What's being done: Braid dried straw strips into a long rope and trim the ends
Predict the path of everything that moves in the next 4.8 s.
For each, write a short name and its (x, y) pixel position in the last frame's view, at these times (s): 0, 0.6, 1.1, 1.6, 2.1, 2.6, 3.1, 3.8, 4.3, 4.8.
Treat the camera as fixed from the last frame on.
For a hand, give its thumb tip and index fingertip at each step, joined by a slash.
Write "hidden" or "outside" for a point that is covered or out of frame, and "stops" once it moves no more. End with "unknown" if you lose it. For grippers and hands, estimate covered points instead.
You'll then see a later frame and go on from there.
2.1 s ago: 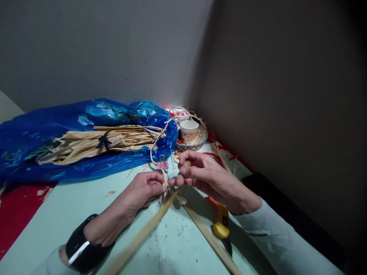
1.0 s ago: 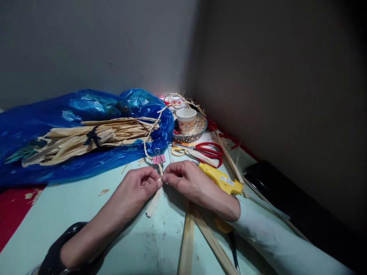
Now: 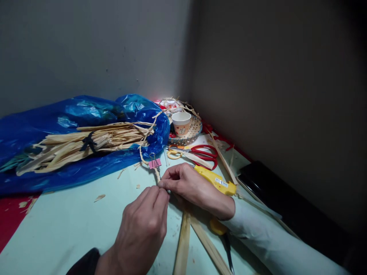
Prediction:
left hand: (164, 199)/(167, 205) (165, 181)/(159, 186) (163, 180)/(157, 190) (162, 180)/(154, 191) (160, 179)/(156, 191) (161, 180)/(157, 190) (163, 180)/(159, 187) (162, 180)/(158, 186) (163, 182)/(160, 188) (158, 185)/(158, 191)
right hand: (161, 185)/(163, 192) (162, 185)/(164, 195) (174, 150)/(173, 159) (184, 185)/(186, 189) (174, 182)/(173, 186) (168, 188)/(166, 192) (167, 185)/(163, 189) (169, 184)/(165, 181) (167, 186)/(170, 199) (161, 186)/(163, 205)

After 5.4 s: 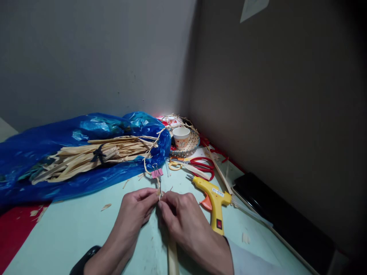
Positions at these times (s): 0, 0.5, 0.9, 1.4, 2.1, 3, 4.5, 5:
short straw husk piece: hidden hidden hidden hidden hidden hidden (242, 129) (207, 99)
left hand: (164, 194)/(164, 196) (161, 192)/(162, 195) (163, 195)/(163, 195) (161, 199)/(159, 199) (163, 208)/(168, 211) (164, 200)/(160, 202) (154, 201)/(150, 200) (156, 199)/(151, 200)
right hand: (163, 202)/(162, 215) (166, 195)/(169, 204) (161, 196)/(166, 212) (164, 196)/(165, 205) (162, 197)/(163, 204) (163, 199)/(160, 189) (255, 138)/(257, 145) (229, 120)/(223, 111)

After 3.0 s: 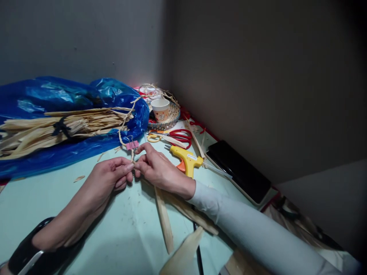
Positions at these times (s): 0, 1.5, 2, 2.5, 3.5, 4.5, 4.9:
short straw husk piece: hidden (218, 97) (186, 62) (171, 117) stops
left hand: (138, 167)/(136, 169) (128, 168)/(124, 168) (130, 166)/(126, 168) (130, 167)/(126, 170) (134, 162)/(131, 169) stops
right hand: (138, 166)/(134, 157) (223, 98)/(225, 107) (202, 80)/(197, 70) unknown

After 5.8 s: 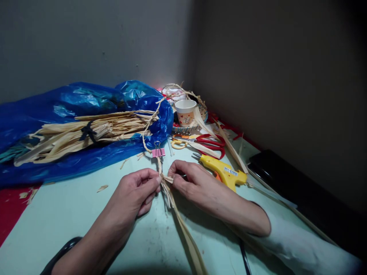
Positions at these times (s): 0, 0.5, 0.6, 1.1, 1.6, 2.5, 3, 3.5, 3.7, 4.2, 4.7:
right hand: (174, 176)/(171, 183) (165, 176)/(172, 189) (167, 176)/(174, 190) (171, 176)/(178, 186) (171, 175)/(176, 186) (169, 173)/(169, 183) (188, 217)/(177, 219) (176, 179)/(178, 186) (169, 178)/(170, 184) (170, 178)/(169, 172) (164, 182)/(166, 187)

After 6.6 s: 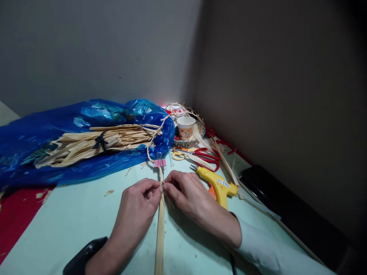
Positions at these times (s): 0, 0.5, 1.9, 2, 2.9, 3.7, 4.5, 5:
left hand: (164, 187)/(166, 191) (162, 188)/(166, 189) (166, 187)/(164, 187) (166, 187)/(163, 187) (165, 200)/(169, 206) (169, 187)/(167, 190) (169, 190)/(163, 195) (168, 190)/(163, 196)
right hand: (167, 184)/(168, 191) (166, 190)/(165, 200) (164, 185)/(163, 199) (164, 186)/(164, 199) (165, 188)/(165, 195) (166, 187)/(165, 196) (173, 187)/(175, 197) (169, 208)/(164, 210)

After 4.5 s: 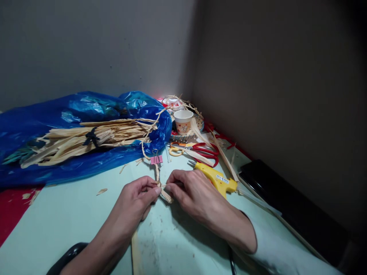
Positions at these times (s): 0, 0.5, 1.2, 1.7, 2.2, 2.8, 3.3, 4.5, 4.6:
left hand: (165, 188)/(159, 193) (164, 188)/(159, 194) (164, 188)/(160, 188) (159, 187)/(157, 199) (162, 200)/(162, 212) (159, 189)/(159, 189) (169, 190)/(163, 194) (166, 185)/(162, 197) (166, 185)/(161, 198)
right hand: (169, 185)/(172, 194) (166, 207)/(160, 209) (159, 187)/(164, 201) (165, 189)/(167, 197) (164, 191)/(161, 202) (165, 189)/(166, 196) (168, 191)/(166, 204) (168, 191)/(173, 212) (169, 189)/(174, 208)

